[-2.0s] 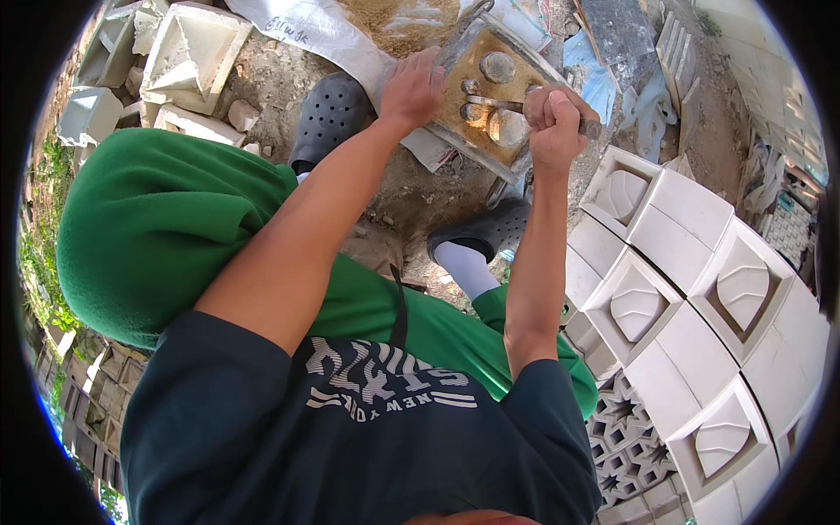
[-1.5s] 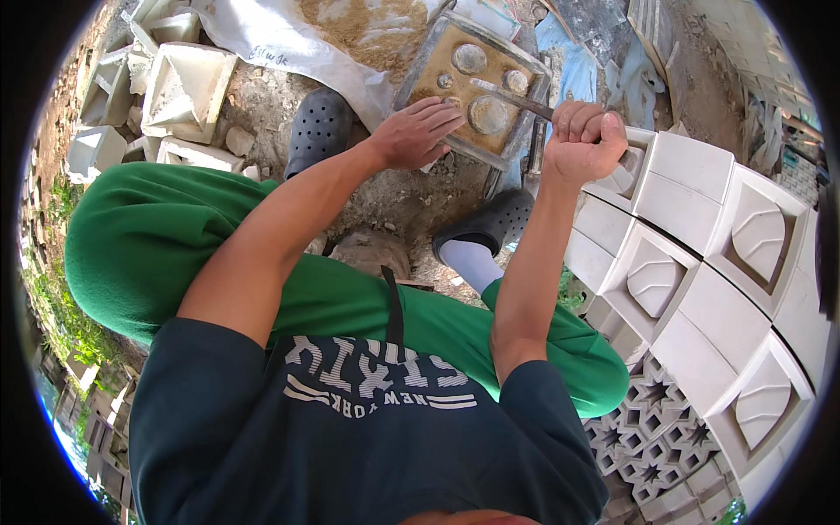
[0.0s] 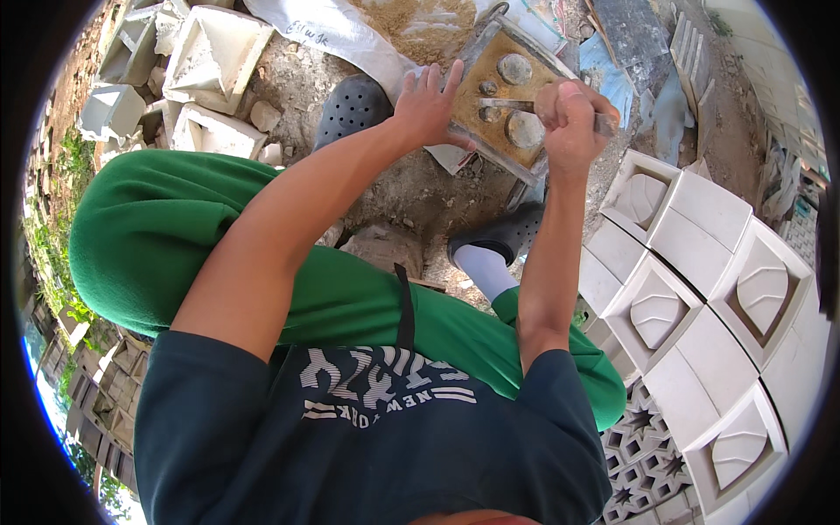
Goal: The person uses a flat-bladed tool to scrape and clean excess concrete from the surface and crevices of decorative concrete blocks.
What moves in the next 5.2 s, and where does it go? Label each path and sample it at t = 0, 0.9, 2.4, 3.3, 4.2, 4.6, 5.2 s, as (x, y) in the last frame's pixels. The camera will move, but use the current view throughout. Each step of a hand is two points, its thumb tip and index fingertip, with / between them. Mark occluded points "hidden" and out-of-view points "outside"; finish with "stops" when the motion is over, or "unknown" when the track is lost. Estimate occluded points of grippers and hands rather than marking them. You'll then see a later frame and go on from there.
flat-bladed metal tamping tool: (528, 106) (493, 99) (505, 105) (499, 109) (510, 123) (495, 117) (513, 107)
left hand: (472, 147)/(455, 61) (463, 144)/(456, 69) (465, 148)/(459, 65) (466, 149)/(457, 65) (462, 148)/(455, 64) (457, 148)/(457, 69) (447, 151)/(458, 67)
right hand: (559, 91)/(555, 123) (494, 96)/(512, 113) (568, 83)/(557, 129) (549, 87)/(528, 118) (536, 112)/(527, 141) (523, 103)/(520, 132) (544, 78)/(529, 113)

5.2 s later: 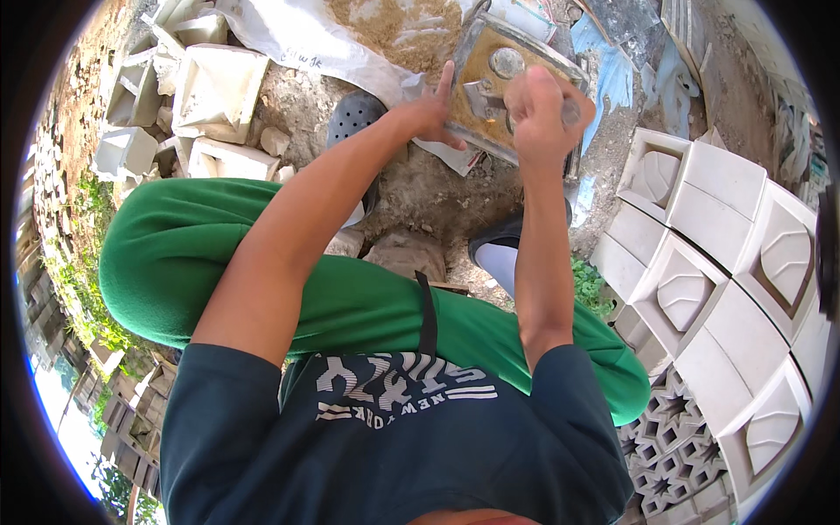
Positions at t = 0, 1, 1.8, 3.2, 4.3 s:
flat-bladed metal tamping tool: (501, 102) (496, 103) (496, 107) (594, 170) (593, 134)
left hand: (455, 153)/(452, 70) (454, 155)/(449, 66) (451, 154)/(446, 69) (445, 146)/(452, 78) (501, 135)/(496, 70)
right hand: (527, 68)/(520, 105) (518, 71)/(508, 103) (508, 85)/(501, 110) (547, 153)/(540, 146) (661, 107)/(631, 146)

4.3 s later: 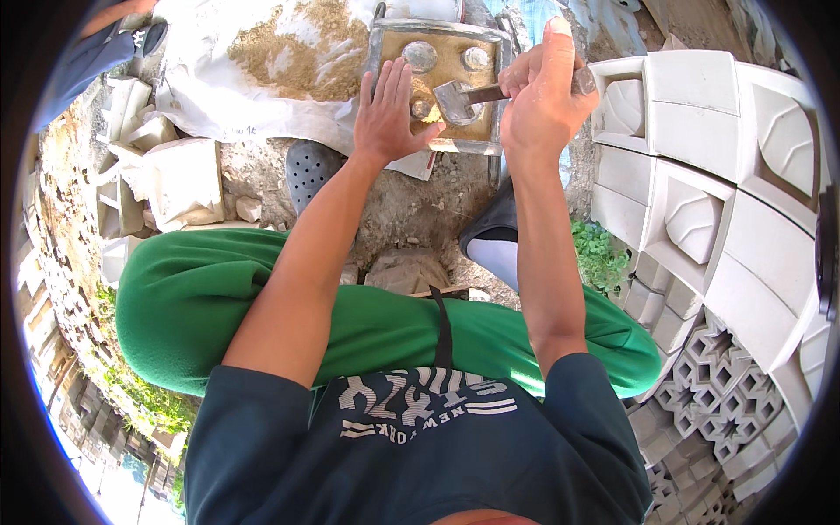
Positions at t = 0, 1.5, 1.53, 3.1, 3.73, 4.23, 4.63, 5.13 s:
flat-bladed metal tamping tool: (491, 93) (452, 61) (457, 64) (468, 65) (474, 62) (480, 61) (473, 69) (480, 71)
left hand: (442, 127)/(409, 68) (431, 118)/(392, 64) (430, 119)/(392, 64) (422, 103)/(383, 61) (378, 84)/(366, 69) stops
right hand: (554, 27)/(540, 86) (494, 3)/(484, 41) (503, 5)/(493, 43) (506, 20)/(522, 62) (505, 25)/(507, 60) (537, 38)/(536, 75) (523, 52)/(521, 86) (507, 43)/(510, 78)

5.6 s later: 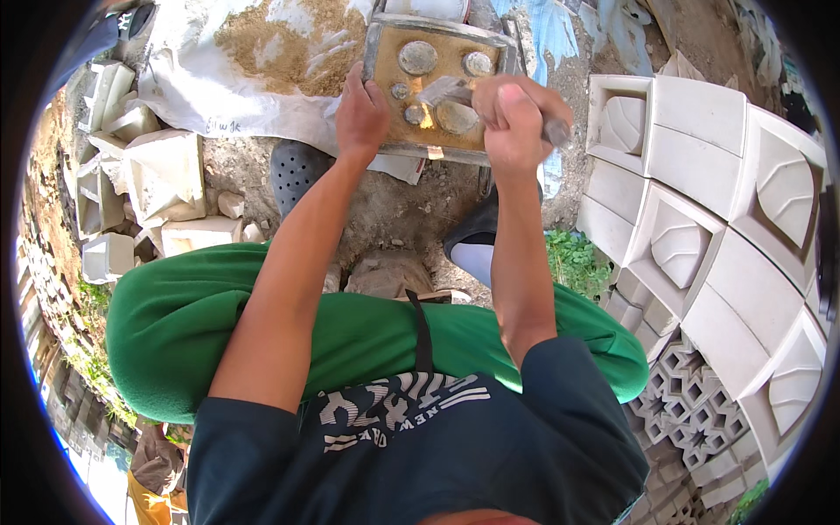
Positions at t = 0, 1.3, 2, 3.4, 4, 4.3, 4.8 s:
flat-bladed metal tamping tool: (467, 98) (429, 77) (423, 67) (488, 28) (494, 32) (500, 46) (494, 48)
left hand: (374, 81)/(361, 64) (378, 81)/(366, 64) (373, 83)/(367, 67) (421, 95)/(367, 56) stops
right hand: (498, 87)/(493, 114) outside/(467, 32) (474, 9)/(454, 44) outside/(549, 19) outside/(540, 32) (523, 23)/(544, 58) (534, 29)/(551, 60)

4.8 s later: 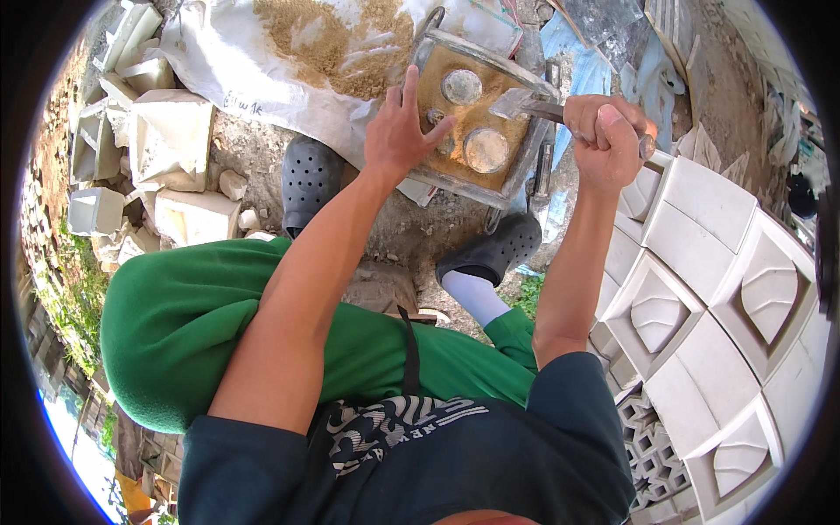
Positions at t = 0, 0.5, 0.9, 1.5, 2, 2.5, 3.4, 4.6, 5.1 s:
flat-bladed metal tamping tool: (553, 113) (557, 103) (540, 96) (553, 96) (550, 100) (544, 91) (538, 95) (531, 110) (542, 144)
right hand: (599, 109)/(601, 140) (597, 100)/(600, 128) (593, 101)/(582, 119) (605, 67)/(590, 100) (615, 74)/(593, 98) (609, 61)/(600, 102) (605, 67)/(597, 110) (574, 88)/(567, 126) (572, 139)/(568, 163)

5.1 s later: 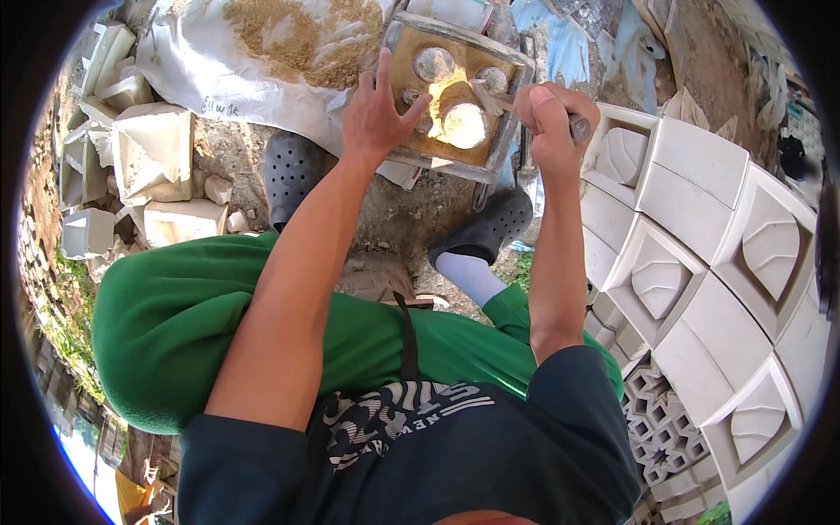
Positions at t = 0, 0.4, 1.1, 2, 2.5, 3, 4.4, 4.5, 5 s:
flat-bladed metal tamping tool: (511, 108) (514, 111) (573, 146) (559, 84) (545, 111) (536, 123) (493, 192) (481, 192) (470, 182)
right hand: (540, 98)/(540, 124) (542, 94)/(542, 126) (642, 130)/(628, 172) (609, 47)/(584, 65) (611, 94)/(590, 113) (602, 108)/(582, 138) (581, 209)/(553, 236) (556, 204)/(535, 232) (541, 194)/(523, 224)

